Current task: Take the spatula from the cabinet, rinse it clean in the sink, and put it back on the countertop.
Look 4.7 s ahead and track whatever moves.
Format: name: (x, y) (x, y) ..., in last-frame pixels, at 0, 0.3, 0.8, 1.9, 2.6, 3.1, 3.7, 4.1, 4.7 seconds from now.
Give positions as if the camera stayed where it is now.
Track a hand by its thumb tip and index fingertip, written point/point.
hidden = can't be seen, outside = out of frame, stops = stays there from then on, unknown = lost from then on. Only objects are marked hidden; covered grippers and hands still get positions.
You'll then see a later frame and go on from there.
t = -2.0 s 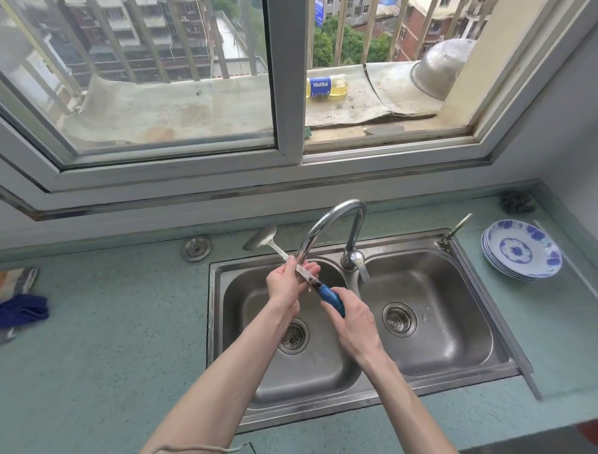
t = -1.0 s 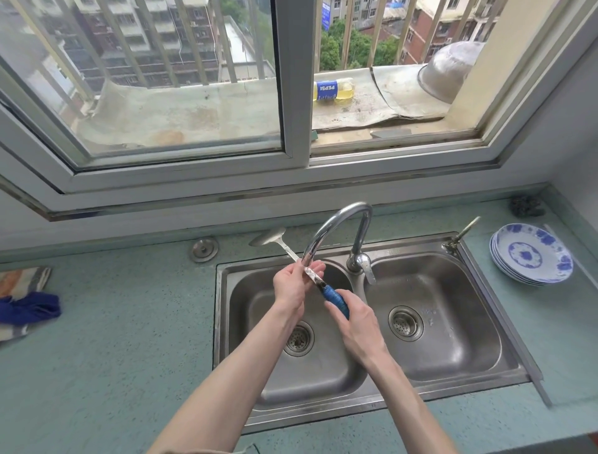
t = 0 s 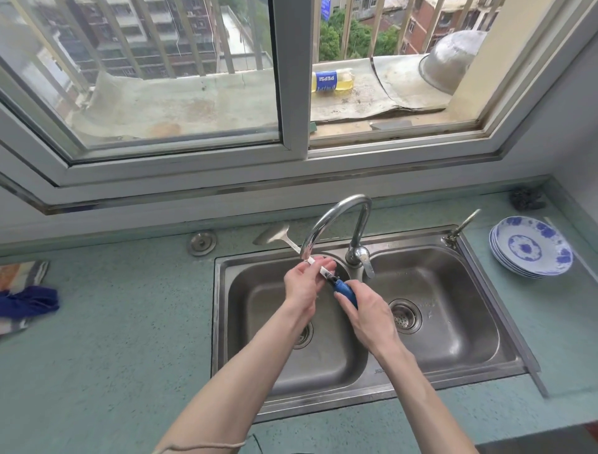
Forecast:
metal spatula with blue handle: (310, 261) (311, 273) (320, 277) (339, 288) (346, 289) (343, 290) (344, 293) (343, 286) (340, 286)
left hand: (323, 262)/(326, 262) (287, 248)/(293, 248) (295, 254)/(303, 255) (306, 267)/(305, 266) (290, 259)/(297, 262) (281, 258)/(292, 262) (296, 257)/(293, 263) (311, 257)/(299, 241) (315, 258)/(288, 252)
right hand: (336, 294)/(343, 293) (341, 304)/(344, 299) (349, 310)/(350, 305) (373, 322)/(375, 321) (378, 328)/(379, 325) (370, 324)/(372, 323) (374, 309)/(384, 326) (376, 302)/(388, 322) (366, 303)/(377, 323)

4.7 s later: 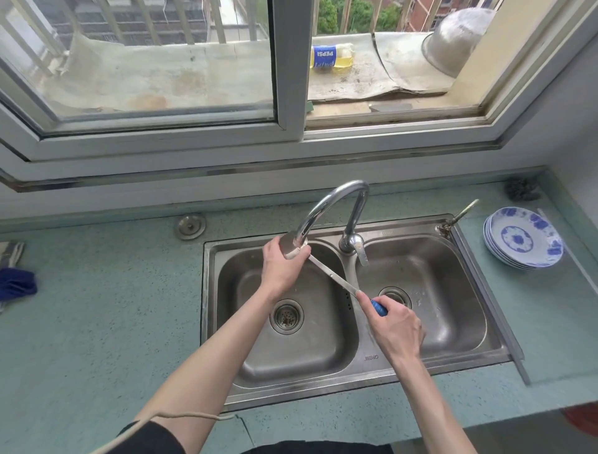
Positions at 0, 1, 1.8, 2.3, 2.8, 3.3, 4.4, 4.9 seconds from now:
metal spatula with blue handle: (334, 275) (327, 285) (308, 262) (304, 256) (296, 249) (293, 249) (285, 240) (299, 247)
left hand: (309, 246)/(281, 239) (281, 250)/(264, 265) (306, 249)/(310, 251) (287, 240)/(291, 240) (294, 243)/(299, 245) (304, 252)/(302, 252) (303, 251)/(304, 250) (293, 240)/(294, 242)
right hand: (360, 293)/(370, 313) (353, 303)/(362, 318) (349, 285)/(350, 305) (342, 275)/(342, 291) (334, 267)/(333, 281) (329, 266)/(327, 281) (322, 254)/(324, 279) (336, 269)/(334, 292)

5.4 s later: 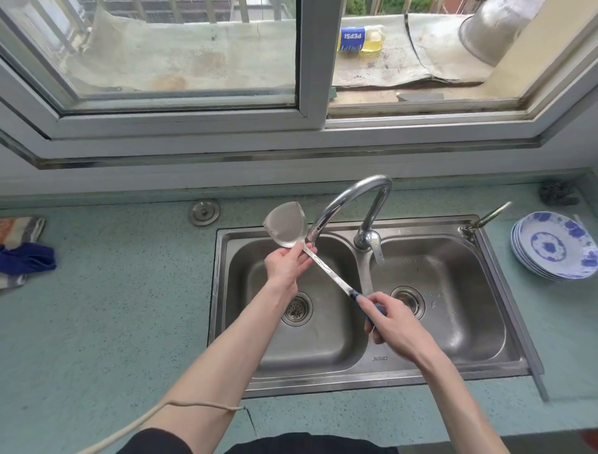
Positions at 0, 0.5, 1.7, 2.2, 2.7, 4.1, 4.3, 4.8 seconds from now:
metal spatula with blue handle: (328, 271) (325, 261) (357, 298) (356, 298) (325, 278) (314, 257) (311, 259) (307, 273)
left hand: (303, 244)/(306, 247) (310, 246)/(314, 244) (316, 246)/(316, 248) (314, 244)/(313, 254) (311, 248)/(313, 252) (317, 260)/(316, 258) (316, 262)/(312, 260) (310, 272)/(307, 271)
right hand: (359, 297)/(362, 315) (329, 260)/(340, 280) (358, 304)/(358, 315) (355, 302)/(354, 315) (329, 284)/(324, 295) (370, 291)/(380, 254) (369, 298)/(378, 256) (316, 292)/(318, 294)

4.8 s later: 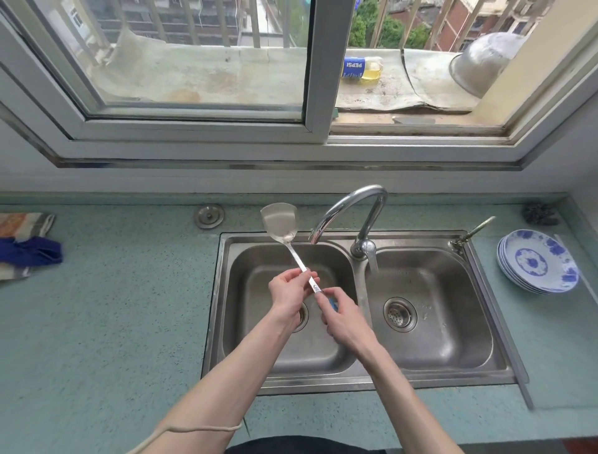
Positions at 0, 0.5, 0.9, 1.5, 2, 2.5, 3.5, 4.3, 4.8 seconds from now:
metal spatula with blue handle: (306, 273) (312, 300) (308, 301) (196, 445) outside hidden hidden hidden hidden
left hand: (310, 274)/(306, 273) (309, 288)/(305, 291) (305, 295)/(305, 295) (179, 413)/(187, 407) outside unknown
right hand: (316, 290)/(317, 294) (331, 309)/(318, 329) (332, 327)/(327, 334) (237, 442)/outside outside unknown

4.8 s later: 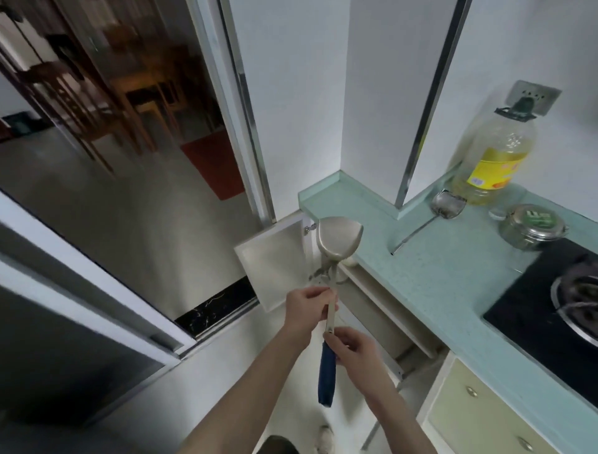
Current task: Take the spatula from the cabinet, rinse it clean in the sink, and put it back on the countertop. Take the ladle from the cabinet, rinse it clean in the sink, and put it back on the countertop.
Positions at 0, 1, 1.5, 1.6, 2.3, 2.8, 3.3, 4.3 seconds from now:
metal spatula with blue handle: (332, 310) (420, 236) (452, 244) (455, 245) (457, 248) (456, 246) (460, 244) (460, 244)
left hand: (332, 295)/(333, 294) (425, 229)/(427, 228) (458, 237)/(457, 235) (459, 239)/(459, 237) (455, 242)/(459, 239) (448, 241)/(454, 237) (405, 227)/(410, 221) (336, 308)/(341, 303)
right hand: (328, 336)/(323, 343) (408, 245)/(404, 245) (445, 252)/(444, 252) (448, 253)/(446, 252) (452, 255)/(450, 256) (452, 253)/(450, 258) (420, 249)/(435, 252) (350, 339)/(366, 345)

